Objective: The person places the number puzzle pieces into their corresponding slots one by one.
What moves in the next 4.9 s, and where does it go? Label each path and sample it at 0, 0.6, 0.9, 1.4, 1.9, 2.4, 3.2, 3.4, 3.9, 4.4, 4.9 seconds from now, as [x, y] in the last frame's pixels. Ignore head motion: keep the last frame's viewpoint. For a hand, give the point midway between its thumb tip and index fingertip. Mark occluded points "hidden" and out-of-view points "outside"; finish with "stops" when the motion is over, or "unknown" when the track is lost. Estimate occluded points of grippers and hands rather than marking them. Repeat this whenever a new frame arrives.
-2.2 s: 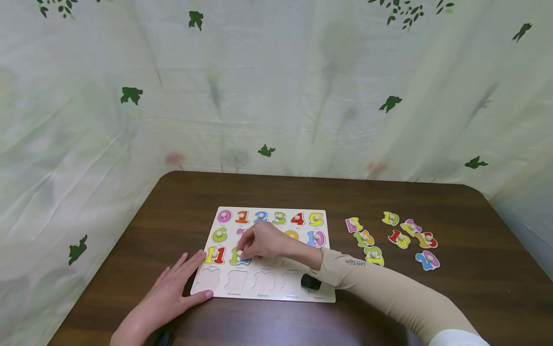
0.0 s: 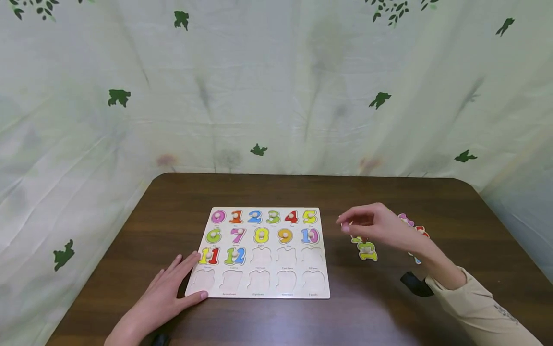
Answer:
yellow and green number 13 piece: [367, 251] [367, 251] [366, 252] [363, 250] [337, 245] [295, 246] [260, 256] stops
right hand: [333, 229] [359, 245] [358, 250] [356, 250] [330, 244] [287, 247] [252, 256] [252, 257] [257, 246] [279, 236] [326, 220]

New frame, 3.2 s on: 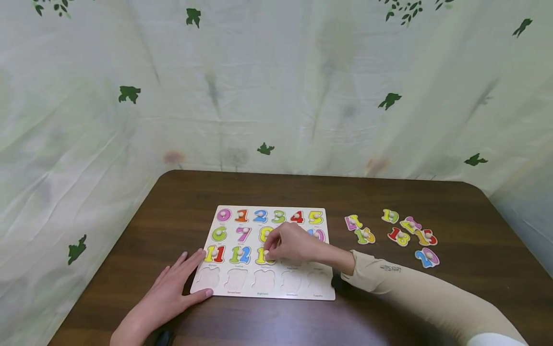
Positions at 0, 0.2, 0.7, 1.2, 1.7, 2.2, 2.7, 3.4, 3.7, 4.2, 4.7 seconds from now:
pink and yellow number 14 piece: [411, 224] [411, 224] [411, 224] [411, 224] [411, 224] [411, 224] [411, 224] [411, 224] [413, 224] [414, 222] [401, 218]
right hand: [258, 255] [257, 256] [263, 246] [285, 236] [333, 221] [383, 211] [420, 217] [406, 221] [401, 224] [402, 224] [390, 221]

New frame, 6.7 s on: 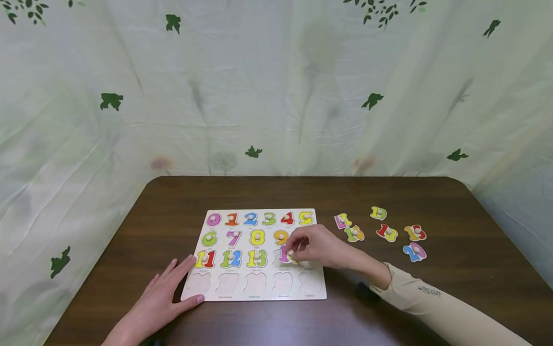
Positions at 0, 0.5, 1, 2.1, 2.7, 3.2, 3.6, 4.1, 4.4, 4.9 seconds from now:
right hand: [281, 254] [276, 257] [275, 258] [298, 240] [325, 225] [359, 211] [381, 208] [408, 216] [411, 226] [408, 231]

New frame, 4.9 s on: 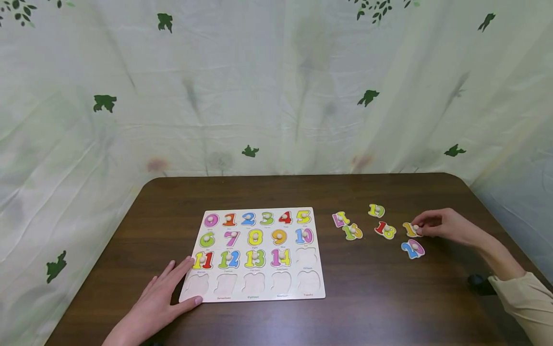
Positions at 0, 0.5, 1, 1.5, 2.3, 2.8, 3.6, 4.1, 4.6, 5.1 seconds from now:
orange and red number 15 piece: [413, 229] [411, 222] [394, 222] [377, 226] [340, 237] [322, 245] [304, 256] stops
right hand: [406, 228] [404, 223] [388, 222] [371, 227] [337, 238] [316, 247] [299, 258] [300, 257] [303, 254] [310, 250]

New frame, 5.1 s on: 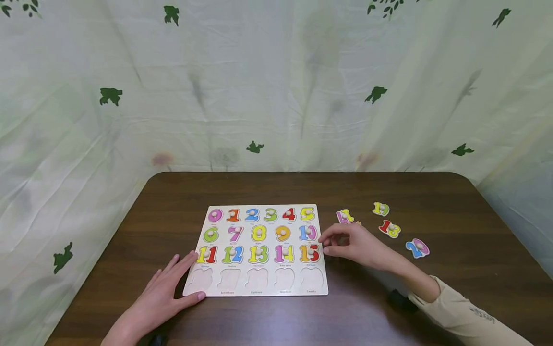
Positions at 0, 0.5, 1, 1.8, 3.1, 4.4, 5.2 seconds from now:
green and orange number 16 piece: [357, 224] [357, 224] [357, 224] [357, 224] [356, 230] [310, 239] [267, 251]
right hand: [314, 248] [317, 250] [331, 247] [372, 223] [349, 232] [304, 241] [261, 253]

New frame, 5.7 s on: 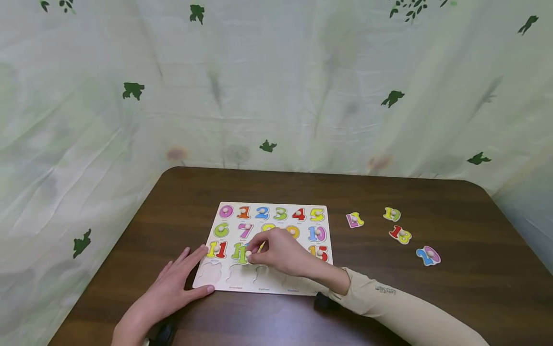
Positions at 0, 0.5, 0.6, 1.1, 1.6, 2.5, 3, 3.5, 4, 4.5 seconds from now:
green and orange number 16 piece: [247, 255] [221, 264] [217, 267] [208, 273] stops
right hand: [240, 257] [214, 266] [210, 268] [203, 273] [203, 275] [222, 259] [250, 246] [291, 227] [331, 213] [349, 213]

